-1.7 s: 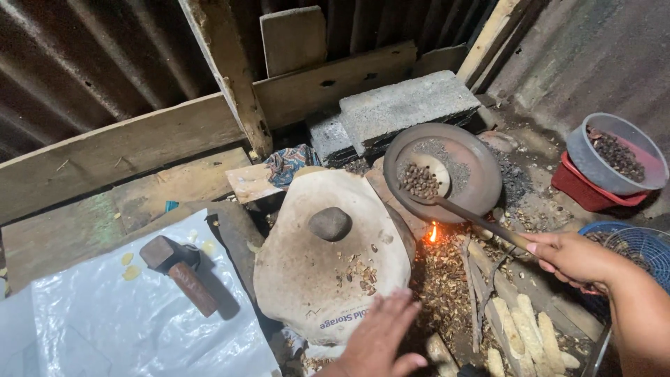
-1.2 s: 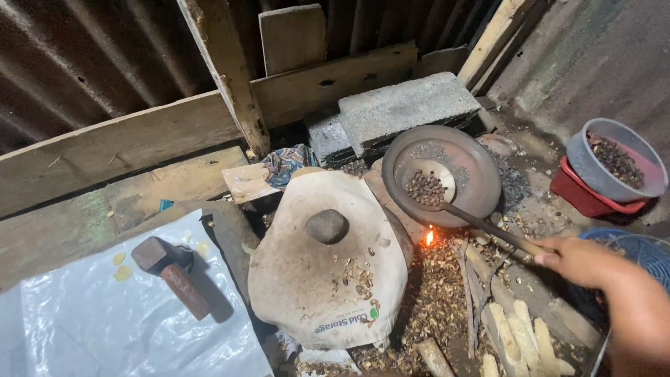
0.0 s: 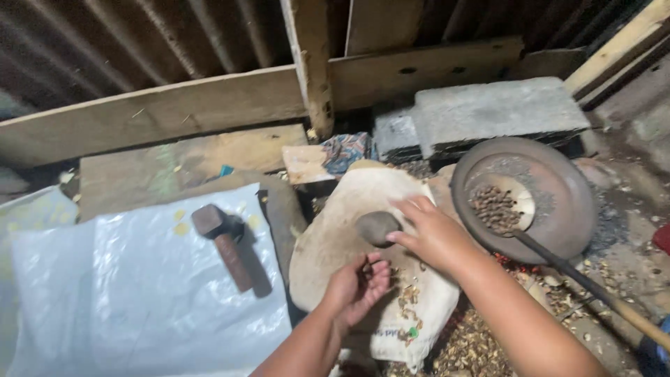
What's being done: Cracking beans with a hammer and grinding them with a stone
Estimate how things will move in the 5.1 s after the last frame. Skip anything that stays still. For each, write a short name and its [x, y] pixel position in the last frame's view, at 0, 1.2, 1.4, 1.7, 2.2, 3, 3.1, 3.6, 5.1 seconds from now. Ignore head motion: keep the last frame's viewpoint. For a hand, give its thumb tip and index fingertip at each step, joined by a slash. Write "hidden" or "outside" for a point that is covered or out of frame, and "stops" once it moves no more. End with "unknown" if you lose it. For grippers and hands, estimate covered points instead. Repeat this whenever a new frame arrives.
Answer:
round grey stone: [377, 228] [400, 259] [401, 254] [394, 263] [392, 257] [387, 260] [380, 252] [381, 249] [363, 254]
left hand: [361, 256]/[379, 256] [359, 270]/[358, 254] [356, 265]/[354, 257] [371, 272]/[364, 262] [354, 266]/[352, 260] [362, 267]/[356, 262] [363, 271]/[353, 256] [343, 271]/[345, 265] [349, 266]/[340, 247]
right hand: [391, 244]/[391, 204] [390, 273]/[394, 246] [389, 263]/[394, 240] [378, 272]/[385, 248] [372, 265]/[381, 241] [375, 273]/[381, 249] [373, 268]/[376, 240] [375, 261]/[383, 241] [358, 265]/[356, 239]

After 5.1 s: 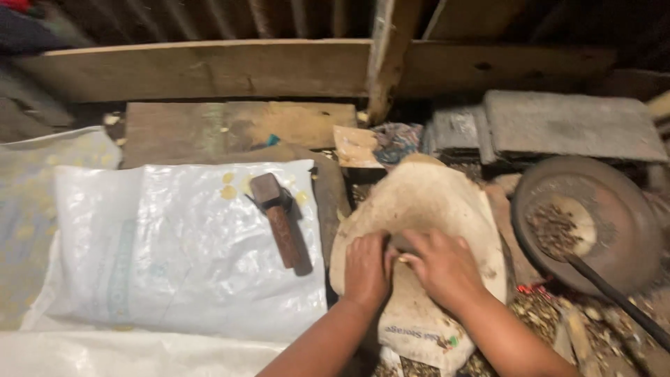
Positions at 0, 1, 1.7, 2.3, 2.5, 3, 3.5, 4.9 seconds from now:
round grey stone: [408, 242] [424, 208] stops
hammer with wooden handle: [274, 214] [274, 214] [274, 214] [274, 214] [274, 214] [274, 214] [256, 179] [213, 162]
left hand: [396, 251]/[390, 231] [396, 245]/[393, 242] [394, 258]/[400, 252] [385, 250]/[397, 253] [391, 261]/[408, 268] [311, 163]/[311, 166] [211, 220]/[217, 213] [190, 213]/[189, 205]
right hand: [407, 252]/[409, 226] [442, 267]/[440, 262] [430, 268]/[432, 264] [423, 265]/[423, 264] [425, 274]/[420, 267] [367, 253]/[360, 241] [269, 182]/[279, 193] [236, 181]/[257, 181]

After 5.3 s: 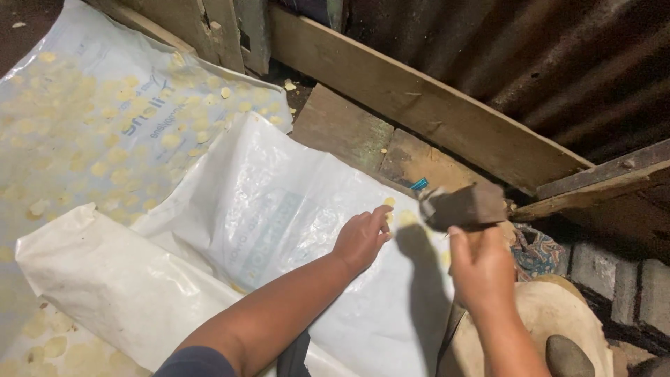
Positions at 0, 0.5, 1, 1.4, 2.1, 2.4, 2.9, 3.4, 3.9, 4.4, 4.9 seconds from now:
hammer with wooden handle: [469, 213] [420, 216] [429, 218] [485, 207] [433, 207] [409, 224] [445, 190] [385, 199] [389, 194] [451, 133] [406, 165]
left hand: [386, 237]/[389, 212] [368, 251]/[368, 236] [353, 239]/[356, 236] [379, 236]/[382, 234] [352, 235]/[348, 226] [339, 238]/[346, 230] [363, 225]/[367, 196] [335, 222]/[335, 217] [320, 228]/[325, 225] [354, 191]/[362, 165] [332, 214]/[329, 196]
right hand: [458, 235]/[468, 229] [411, 237]/[431, 240] [417, 242]/[431, 240] [461, 228]/[473, 220] [417, 227]/[439, 235] [405, 240]/[417, 245] [436, 214]/[447, 201] [378, 225]/[397, 228] [383, 217]/[401, 220] [425, 160]/[442, 154] [389, 187]/[408, 186]

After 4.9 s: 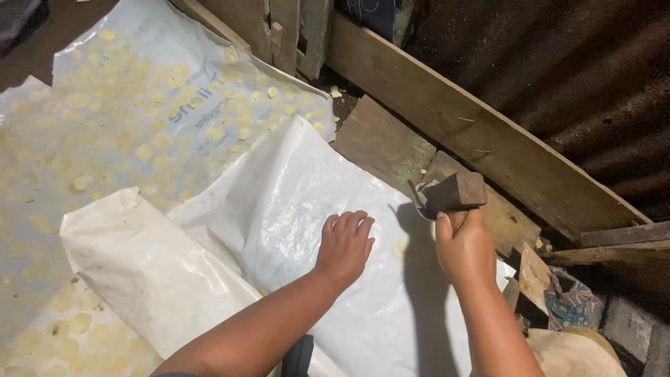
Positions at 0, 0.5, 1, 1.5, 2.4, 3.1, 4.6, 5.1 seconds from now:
hammer with wooden handle: [454, 199] [425, 215] [418, 325] stops
glossy white plastic sheet: [340, 246] [339, 244] [350, 247] [417, 317] stops
left hand: [371, 237]/[370, 218] [377, 242]/[368, 213] [377, 226]/[367, 191] outside/[612, 345] outside outside outside outside
right hand: [436, 219]/[454, 221] [419, 235]/[434, 238] outside/[461, 372] outside outside outside outside outside

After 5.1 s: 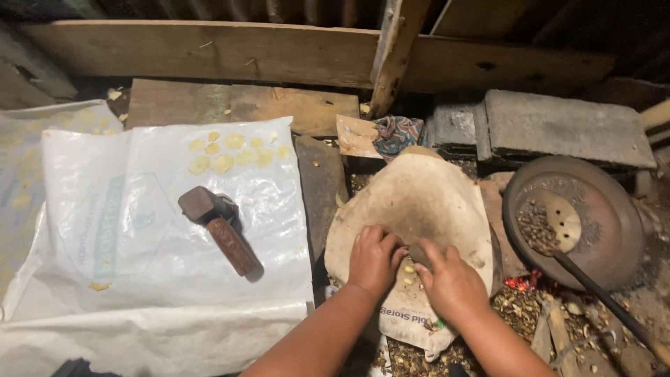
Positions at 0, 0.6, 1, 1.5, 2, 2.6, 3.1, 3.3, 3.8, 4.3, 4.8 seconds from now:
round grey stone: [421, 252] [423, 240] [422, 239] [420, 237] [418, 240] [405, 233] [399, 233] [400, 228] [448, 231] [423, 227] [426, 238]
left hand: [405, 250]/[399, 245] [390, 257]/[393, 244] [397, 249]/[394, 234] [388, 242]/[388, 238] [397, 246]/[391, 239] [375, 247]/[381, 227] [374, 246]/[377, 236] [375, 246]/[379, 241] [403, 236]/[402, 209] [404, 263]/[402, 252] [397, 238]/[390, 234]
right hand: [418, 267]/[421, 239] [413, 255]/[415, 230] [418, 253]/[424, 222] [416, 247]/[421, 224] [414, 252]/[417, 226] [402, 252]/[405, 224] [397, 249]/[397, 222] [396, 237]/[400, 215] [440, 244]/[449, 218] [421, 238]/[423, 212] [420, 253]/[423, 228]

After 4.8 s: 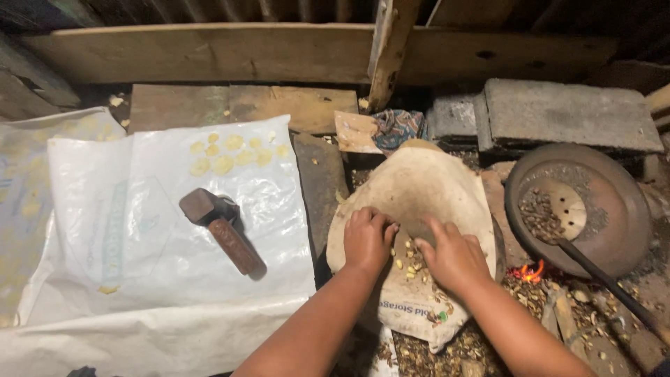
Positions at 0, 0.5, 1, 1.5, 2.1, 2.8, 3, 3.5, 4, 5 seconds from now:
round grey stone: [425, 230] [409, 219] [448, 217] stops
hammer with wooden handle: [220, 227] [220, 227] [220, 227] [220, 227] [220, 227] [220, 227] [220, 227] [220, 227] [220, 227] [271, 148]
left hand: [397, 231]/[390, 226] [389, 234]/[384, 225] [390, 236]/[392, 223] [372, 225]/[369, 239] [383, 249]/[384, 245] [387, 247]/[393, 245] [380, 237]/[379, 237] [358, 215]/[383, 220] [377, 200]/[380, 214] [245, 163]/[243, 162]
right hand: [419, 246]/[422, 220] [402, 234]/[403, 208] [411, 243]/[415, 238] [425, 261]/[432, 259] [406, 279]/[412, 273] [396, 266]/[401, 261] [396, 263]/[397, 260] [395, 262]/[394, 259] [440, 221]/[438, 217] [276, 167]/[294, 171]

